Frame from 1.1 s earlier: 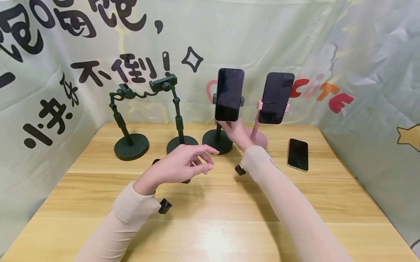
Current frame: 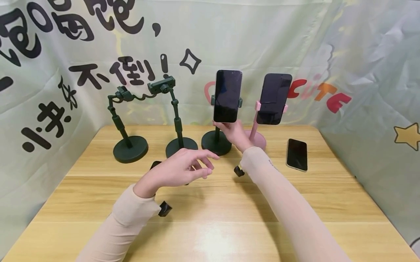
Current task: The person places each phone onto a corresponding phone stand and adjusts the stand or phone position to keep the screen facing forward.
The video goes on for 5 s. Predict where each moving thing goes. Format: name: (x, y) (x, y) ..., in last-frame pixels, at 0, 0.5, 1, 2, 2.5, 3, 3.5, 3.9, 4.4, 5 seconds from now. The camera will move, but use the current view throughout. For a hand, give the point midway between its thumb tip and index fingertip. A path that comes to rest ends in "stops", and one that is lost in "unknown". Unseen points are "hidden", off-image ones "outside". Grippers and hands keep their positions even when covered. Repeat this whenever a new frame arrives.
left hand: (220, 167) (218, 166) (213, 160) (189, 147) (178, 143) (174, 144) (171, 146) (170, 147) stops
right hand: (218, 122) (220, 122) (222, 128) (215, 131) (205, 130) (195, 126) (187, 121) (180, 120) (178, 120) (176, 121)

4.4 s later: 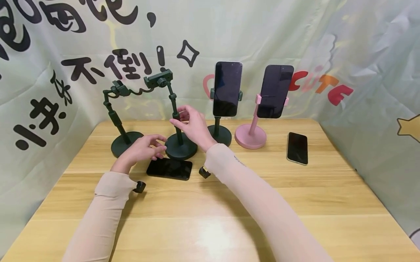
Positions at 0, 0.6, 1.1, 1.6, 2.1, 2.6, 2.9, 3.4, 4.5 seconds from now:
dark green phone stand with wide clamp: (176, 116) (176, 117) (175, 117) (177, 119) (181, 121) (185, 124) (188, 126) (193, 129) (204, 139)
all-black smartphone: (169, 169) (169, 169) (169, 169) (169, 169) (168, 175) (168, 177) (167, 177) (167, 179) (170, 182)
left hand: (170, 145) (169, 146) (169, 146) (169, 147) (171, 148) (174, 149) (176, 150) (182, 153) (193, 159)
right hand: (176, 115) (174, 116) (173, 116) (175, 118) (180, 120) (183, 123) (186, 125) (191, 129) (203, 139)

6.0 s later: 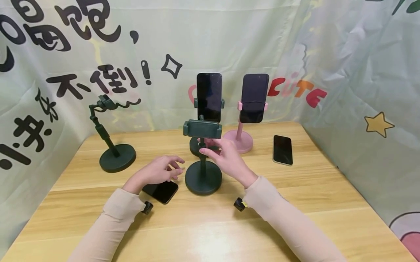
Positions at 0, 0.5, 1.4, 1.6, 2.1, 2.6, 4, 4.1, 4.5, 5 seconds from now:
left hand: (186, 168) (189, 170) (196, 178) (196, 178) (197, 175) (196, 173) (194, 155) (194, 154) (193, 149) (195, 141)
right hand: (203, 147) (208, 150) (209, 151) (210, 152) (221, 146) (235, 138) (281, 133) (282, 133) (287, 139) (282, 147)

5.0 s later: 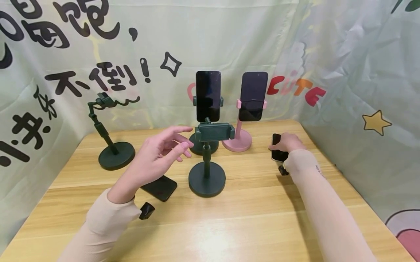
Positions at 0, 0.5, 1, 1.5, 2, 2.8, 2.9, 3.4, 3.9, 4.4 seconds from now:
smartphone with silver-white edge: (280, 148) (281, 151) (280, 150) (281, 151) (282, 149) (287, 138) (286, 137) (288, 128) (286, 118) (281, 110)
left hand: (194, 139) (198, 135) (201, 132) (202, 134) (202, 133) (205, 134) (205, 134) (208, 135) stops
right hand: (280, 146) (283, 148) (281, 150) (282, 151) (285, 145) (290, 138) (289, 135) (291, 125) (290, 115) (286, 106)

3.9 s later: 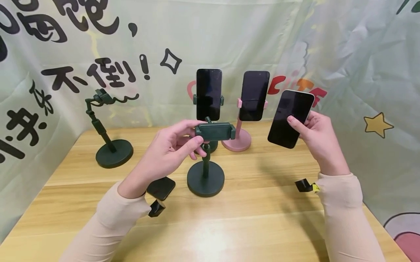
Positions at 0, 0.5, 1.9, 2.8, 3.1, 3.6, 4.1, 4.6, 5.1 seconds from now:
smartphone with silver-white edge: (290, 119) (287, 110) (270, 82) (241, 80) (237, 84) (232, 90) (229, 90) (228, 94) (224, 96)
right hand: (292, 116) (288, 106) (272, 79) (243, 79) (239, 82) (231, 86) (227, 88) (226, 92) (224, 97)

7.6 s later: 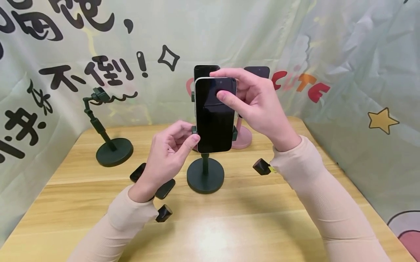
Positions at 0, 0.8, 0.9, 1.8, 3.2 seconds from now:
dark green phone stand with wide clamp: (205, 156) (205, 162) (206, 162) stops
smartphone with silver-white edge: (215, 115) (216, 122) (217, 122) stops
left hand: (202, 137) (202, 137) (202, 137) (201, 137) (194, 138)
right hand: (220, 85) (220, 95) (220, 95) (220, 97) (240, 111)

